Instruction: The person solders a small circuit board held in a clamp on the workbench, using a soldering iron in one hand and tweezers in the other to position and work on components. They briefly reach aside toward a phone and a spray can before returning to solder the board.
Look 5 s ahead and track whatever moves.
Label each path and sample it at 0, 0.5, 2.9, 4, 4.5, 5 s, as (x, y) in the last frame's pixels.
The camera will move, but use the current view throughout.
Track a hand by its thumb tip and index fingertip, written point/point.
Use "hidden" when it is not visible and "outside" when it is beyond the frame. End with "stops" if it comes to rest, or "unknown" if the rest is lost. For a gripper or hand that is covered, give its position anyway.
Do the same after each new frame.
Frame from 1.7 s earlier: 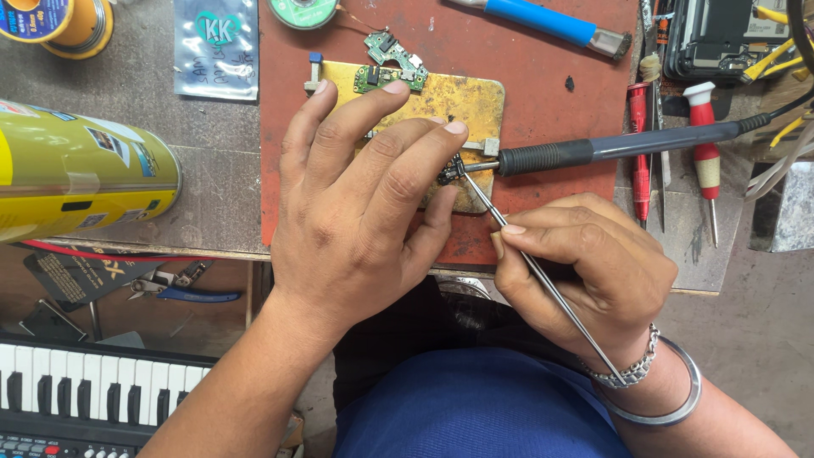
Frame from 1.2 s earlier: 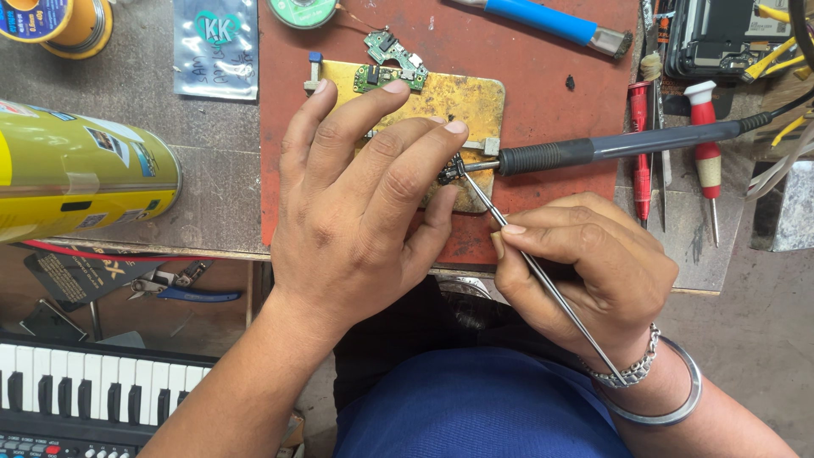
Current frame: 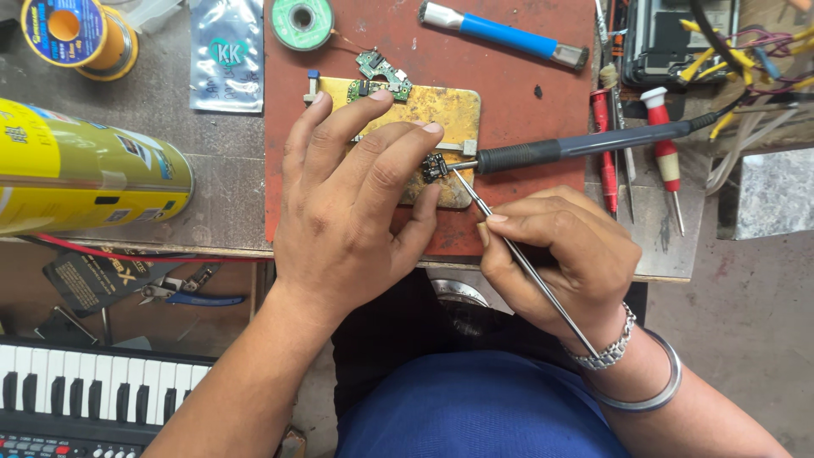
metal tweezers: (527, 265) (510, 251) (514, 253) (515, 261) (512, 254) (512, 253)
right hand: (486, 224)/(502, 222) (474, 219)/(484, 211) (479, 217)/(492, 208) (479, 225)/(490, 223) (474, 222)/(487, 214) (474, 221)/(488, 212)

